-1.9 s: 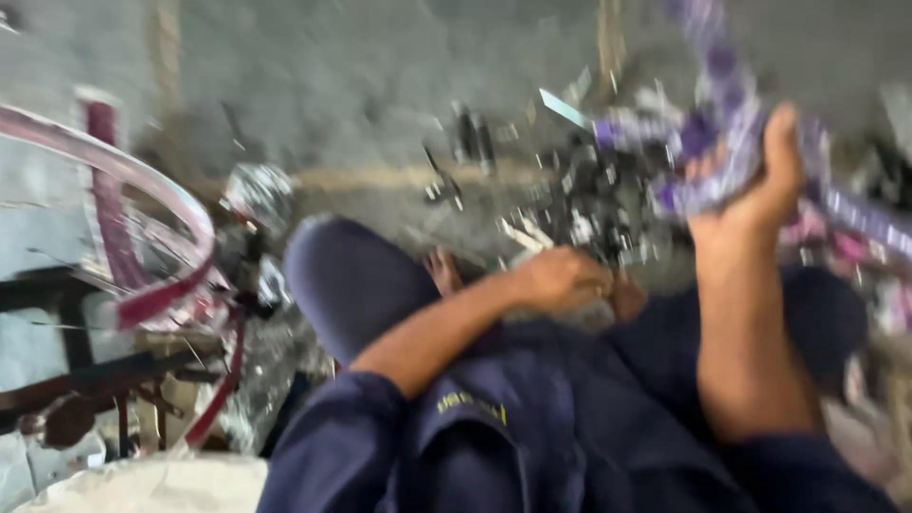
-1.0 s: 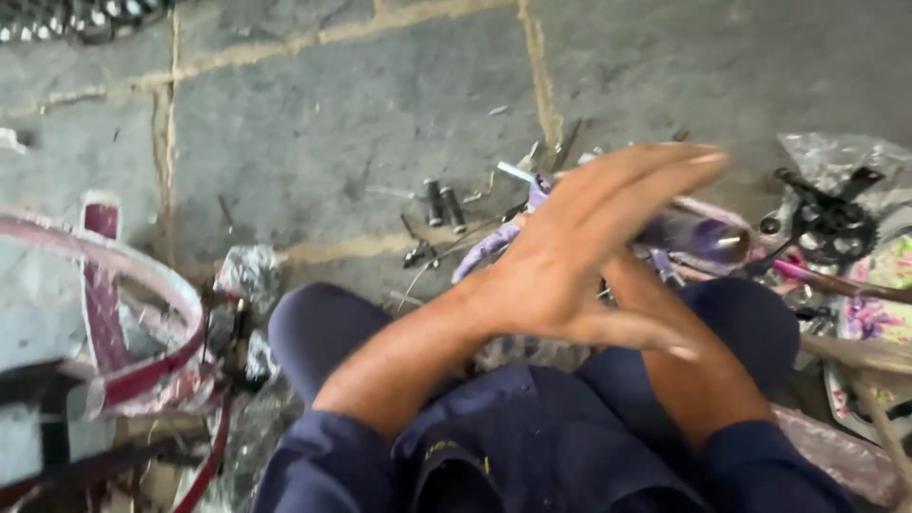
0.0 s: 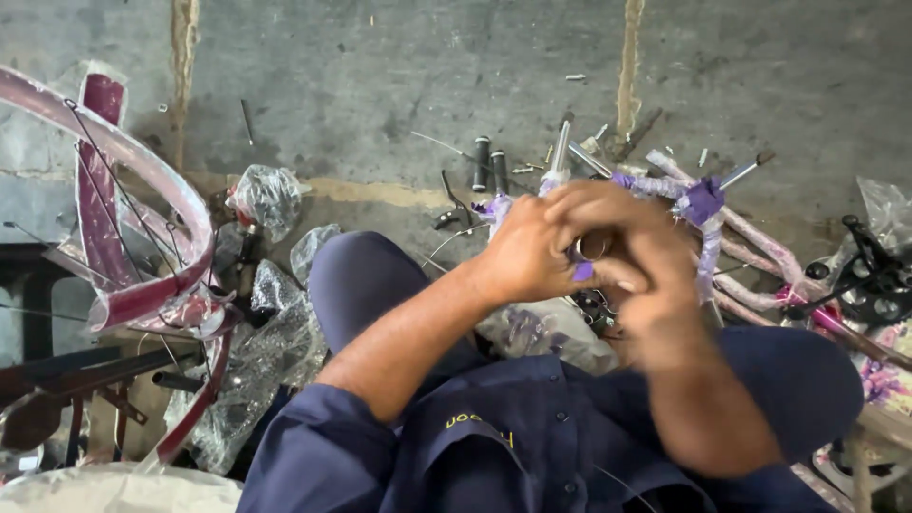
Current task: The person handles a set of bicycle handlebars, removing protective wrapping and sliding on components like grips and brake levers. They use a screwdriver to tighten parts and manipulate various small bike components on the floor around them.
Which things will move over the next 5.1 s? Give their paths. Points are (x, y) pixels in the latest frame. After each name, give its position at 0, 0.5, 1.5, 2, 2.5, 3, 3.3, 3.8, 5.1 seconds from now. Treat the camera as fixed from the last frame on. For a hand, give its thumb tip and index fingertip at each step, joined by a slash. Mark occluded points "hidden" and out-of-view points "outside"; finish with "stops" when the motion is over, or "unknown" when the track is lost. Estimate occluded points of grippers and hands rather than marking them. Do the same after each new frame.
purple plastic-wrapped handlebar: (567, 221) (556, 224) (686, 301) (710, 280) (683, 256) (694, 159) (698, 114) (742, 238) (671, 273)
left hand: (610, 282)/(603, 222) (563, 237)/(558, 217) (716, 156)/(674, 161) (632, 86)/(654, 113) outside (537, 350)/(521, 314) (517, 291)/(502, 256) (505, 304)/(503, 261) (548, 229)/(556, 208)
right hand: (617, 259)/(610, 210) (516, 248)/(528, 212) (746, 314)/(690, 230) (750, 288)/(716, 219) (730, 268)/(715, 207) (799, 191)/(737, 151) (663, 189)/(636, 168) (736, 238)/(714, 197) (659, 278)/(669, 265)

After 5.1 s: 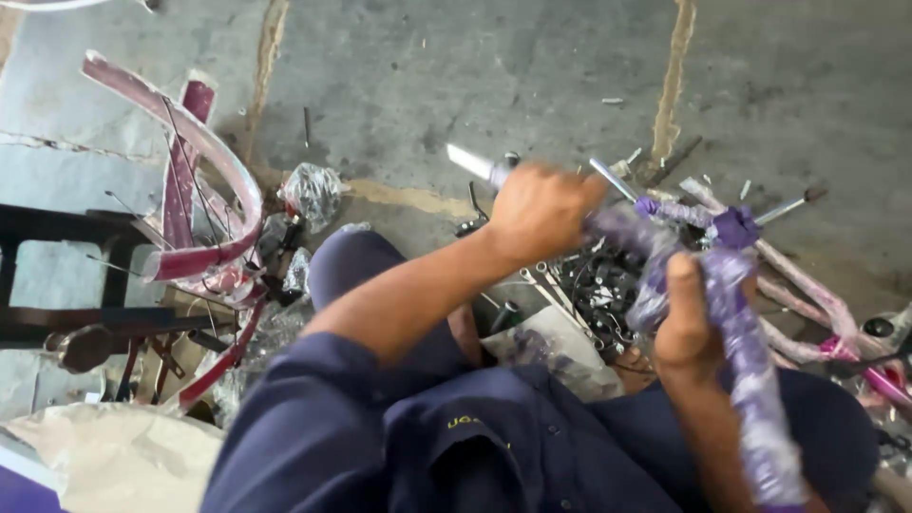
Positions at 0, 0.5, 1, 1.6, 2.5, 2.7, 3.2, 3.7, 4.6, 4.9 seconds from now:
purple plastic-wrapped handlebar: (698, 271) (735, 246) (735, 281) (755, 241) (729, 255) (689, 260) (685, 299) (718, 255) (704, 308) (729, 243)
left hand: (577, 220)/(587, 201) (531, 190)/(518, 180) (566, 271)/(550, 244) (519, 224)/(524, 170) (498, 305)/(513, 288) (527, 320)/(537, 295) (504, 407)/(529, 401) (552, 246)/(554, 224) (599, 294)/(594, 270) (615, 248)/(632, 173)
right hand: (683, 271)/(697, 262) (728, 244)/(710, 235) (712, 280)/(727, 270) (752, 242)/(726, 247) (713, 253)/(718, 236) (675, 265)/(676, 254) (637, 319)/(645, 272) (675, 253)/(684, 261) (666, 283)/(708, 265) (698, 240)/(696, 237)

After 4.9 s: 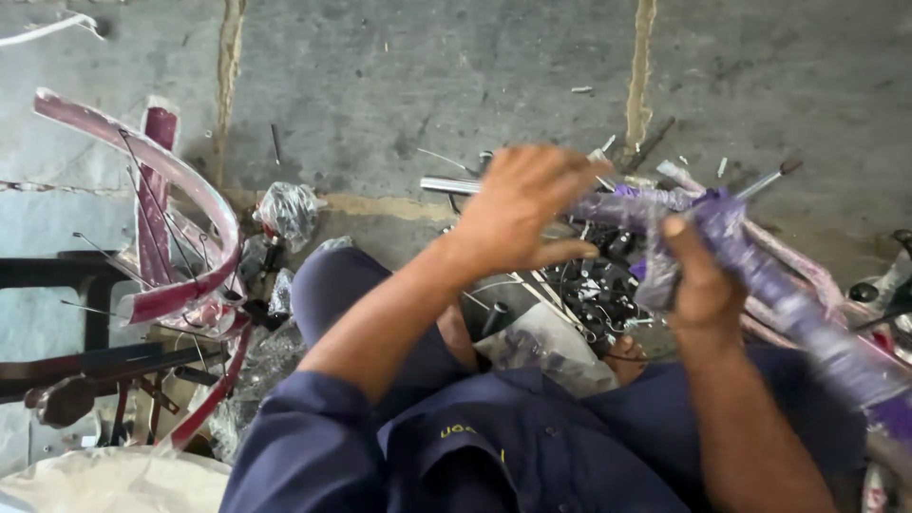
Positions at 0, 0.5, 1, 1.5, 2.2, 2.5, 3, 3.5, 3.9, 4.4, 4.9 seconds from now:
purple plastic-wrapped handlebar: (705, 225) (712, 216) (689, 177) (556, 120) (548, 100) (495, 57) (518, 107) (484, 170) (471, 170) (452, 158) (427, 95)
purple wrapping scrap: hidden hidden hidden (566, 179) (585, 161) (508, 117) (572, 155) (578, 302) hidden hidden hidden
left hand: (586, 247)/(593, 169) (499, 223)/(502, 191) (508, 248)/(504, 212) (443, 248)/(432, 254) (441, 226)/(457, 237) (425, 195)/(417, 193) (458, 250)/(463, 258) (482, 213)/(484, 218) (478, 203)/(478, 203) (461, 194)/(463, 195) (426, 163)/(434, 163)
right hand: (674, 226)/(672, 222) (699, 217)/(697, 212) (697, 176)/(690, 167) (640, 207)/(660, 171) (663, 203)/(687, 160) (609, 217)/(617, 198) (593, 158)/(584, 144) (575, 313)/(575, 298) (587, 351)/(589, 342) (583, 362)/(588, 350) (497, 273)/(486, 266)

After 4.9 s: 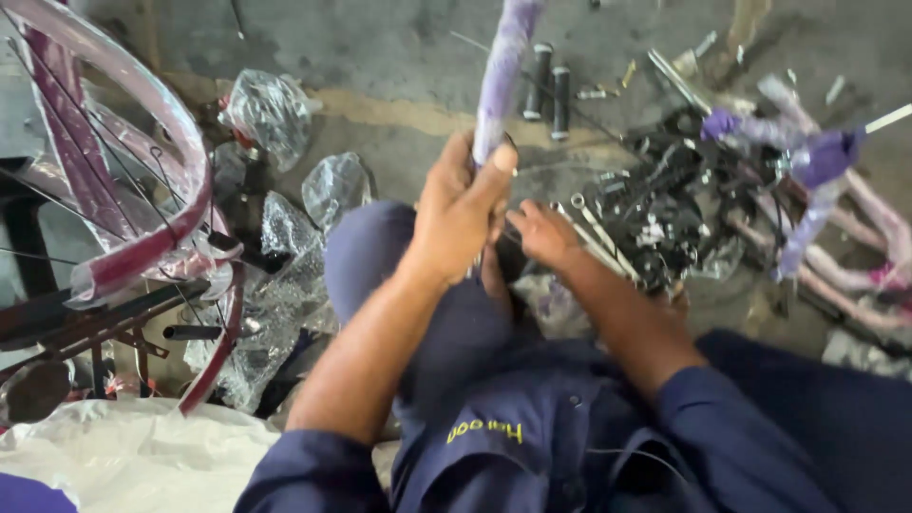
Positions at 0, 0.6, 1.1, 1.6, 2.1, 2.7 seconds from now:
purple plastic-wrapped handlebar: (513, 29) (467, 83) (549, 120) (496, 34) outside outside
black brake lever with cable: (514, 157) (514, 157) (514, 157) hidden hidden outside
left hand: (508, 150)/(507, 138) (489, 138)/(484, 130) (559, 180)/(548, 164) (509, 153)/(476, 111) (485, 120)/(461, 96) (541, 197)/(521, 146)
right hand: (526, 230)/(513, 220) (611, 279)/(612, 272) (640, 339)/(648, 330) (525, 208)/(532, 186) (500, 183)/(517, 173) (845, 259)/(828, 216)

